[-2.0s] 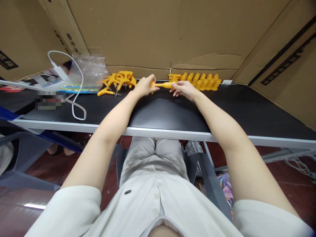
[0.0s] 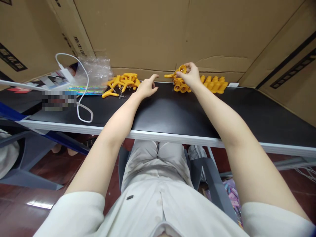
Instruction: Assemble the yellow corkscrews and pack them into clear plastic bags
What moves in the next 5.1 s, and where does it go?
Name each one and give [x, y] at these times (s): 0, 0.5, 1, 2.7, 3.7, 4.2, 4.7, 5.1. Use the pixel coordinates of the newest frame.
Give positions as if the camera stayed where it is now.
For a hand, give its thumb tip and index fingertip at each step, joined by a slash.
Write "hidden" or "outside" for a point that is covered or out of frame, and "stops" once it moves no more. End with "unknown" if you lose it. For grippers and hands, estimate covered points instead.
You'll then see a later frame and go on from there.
yellow corkscrew with sleeve: [179, 72] [172, 80] [174, 80] [175, 84] stops
left hand: [155, 89]/[159, 77] [155, 90]/[160, 78] [156, 90]/[160, 81] [158, 91]/[160, 92] [128, 75]/[122, 73] unknown
right hand: [171, 72]/[178, 67] [169, 86]/[167, 81] [168, 89]/[169, 81] unknown

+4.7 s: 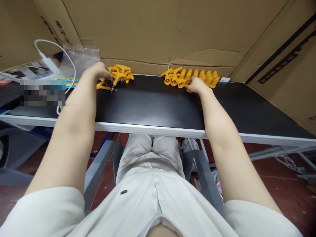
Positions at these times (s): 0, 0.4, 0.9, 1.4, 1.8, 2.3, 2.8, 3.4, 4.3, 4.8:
yellow T-handle corkscrew spindle: [102, 86] [98, 86] [100, 78] [116, 55] [141, 67] [148, 83] [151, 85] [150, 84] [149, 84] [153, 83]
yellow corkscrew sleeve: [189, 88] [189, 89] [189, 89] [188, 89] [188, 89] [175, 84] [170, 86] [169, 85] [169, 85] [166, 83]
left hand: [109, 78]/[108, 79] [104, 88]/[107, 86] [104, 75]/[104, 73] [117, 59]/[116, 55] [138, 73]/[139, 71] [144, 86]/[145, 84] [147, 87]/[148, 86] [146, 86]/[148, 85] [145, 86]/[147, 84] [150, 86]/[151, 80]
right hand: [186, 88]/[186, 84] [187, 88]/[186, 85] [186, 88]/[186, 85] [185, 88]/[186, 80] [183, 90]/[184, 82] [170, 89]/[174, 82] [171, 92]/[170, 85] [171, 89]/[169, 86] [170, 90]/[168, 84] [165, 87]/[165, 83]

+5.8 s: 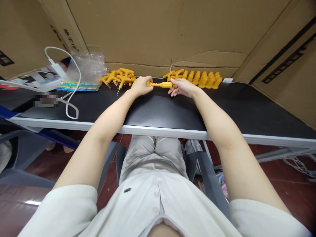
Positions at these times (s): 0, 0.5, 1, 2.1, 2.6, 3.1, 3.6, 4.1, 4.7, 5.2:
yellow T-handle corkscrew spindle: [155, 85] [155, 86] [155, 85] [155, 84] [155, 85] [155, 84] [155, 84] [155, 82] [166, 62] [163, 72]
yellow corkscrew sleeve: [167, 85] [167, 86] [168, 83] [167, 84] [167, 85] [168, 84] [167, 84] [167, 81] [174, 62] [163, 79]
left hand: [151, 88]/[152, 84] [151, 89]/[153, 85] [154, 88]/[153, 84] [155, 88]/[153, 84] [154, 89]/[153, 84] [154, 89]/[152, 84] [155, 89]/[153, 84] [154, 87]/[152, 81] [149, 81]/[150, 67] [149, 83]/[151, 73]
right hand: [165, 78]/[169, 84] [167, 78]/[169, 88] [168, 71]/[169, 89] [167, 75]/[168, 87] [169, 75]/[168, 88] [167, 72]/[168, 88] [169, 81]/[170, 85] [168, 75]/[168, 81] [163, 61]/[167, 57] [164, 83]/[161, 79]

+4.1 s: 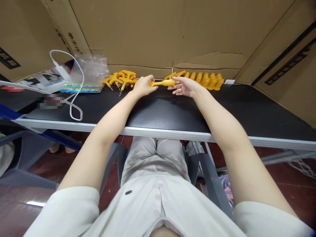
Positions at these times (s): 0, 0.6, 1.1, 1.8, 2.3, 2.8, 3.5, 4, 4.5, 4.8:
yellow T-handle corkscrew spindle: [157, 84] [168, 64] [165, 74] [165, 76] stops
yellow corkscrew sleeve: [168, 83] [175, 64] [165, 81] [166, 83] stops
left hand: [155, 88]/[154, 83] [151, 83]/[152, 69] [151, 85]/[153, 75] [154, 89]/[156, 89] [154, 90]/[156, 91] [154, 90]/[155, 91] [154, 90]/[155, 91] [138, 81]/[129, 73] [139, 79]/[127, 79] [135, 78]/[127, 75]
right hand: [169, 77]/[169, 83] [164, 63]/[168, 59] [166, 85]/[162, 80] [165, 86]/[163, 81] [196, 83]/[192, 76] [198, 86]/[197, 84] [204, 85]/[202, 81] [198, 93]/[201, 84] stops

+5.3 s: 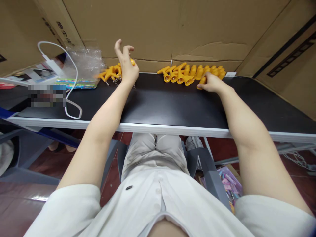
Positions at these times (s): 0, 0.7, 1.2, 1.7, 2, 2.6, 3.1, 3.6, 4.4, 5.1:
yellow T-handle corkscrew spindle: [133, 65] [143, 67] [136, 72] [144, 75] [150, 81] [151, 82] [152, 80] stops
yellow corkscrew sleeve: [202, 82] [186, 83] [185, 83] [182, 83] [174, 82] [165, 82] [172, 82] [167, 82] [166, 81] [166, 78]
left hand: [137, 67]/[137, 51] [154, 62]/[150, 59] [138, 65]/[139, 67] [149, 70]/[145, 64] [146, 79]/[148, 73] [146, 87]/[148, 81] [148, 84]/[149, 79] [151, 85]/[152, 81] stops
right hand: [198, 88]/[200, 80] [178, 92]/[183, 79] [178, 91]/[182, 80] [176, 91]/[179, 82] [172, 91]/[171, 83] [167, 88]/[164, 84] [175, 87]/[173, 85] [168, 88]/[165, 77] [163, 78]/[170, 81] [162, 74]/[170, 79]

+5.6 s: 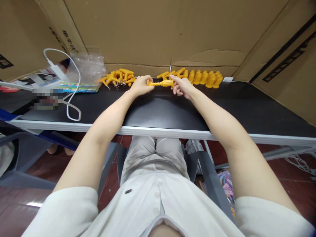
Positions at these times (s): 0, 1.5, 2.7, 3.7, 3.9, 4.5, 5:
yellow T-handle corkscrew spindle: [155, 84] [154, 83] [155, 83] [156, 84] [156, 84] [155, 76] [154, 62]
yellow corkscrew sleeve: [167, 83] [166, 83] [166, 84] [170, 82] [170, 81] [170, 76] [160, 65]
left hand: [152, 87]/[152, 85] [154, 89]/[151, 84] [154, 88]/[152, 83] [156, 87]/[156, 75] [153, 88]/[155, 80] [153, 82]/[155, 67] [151, 82]/[156, 72]
right hand: [165, 71]/[167, 85] [162, 81]/[168, 83] [166, 72]/[167, 83] [170, 71]/[170, 75] [170, 72]/[170, 77] [172, 63]/[171, 71] [152, 67]/[153, 61]

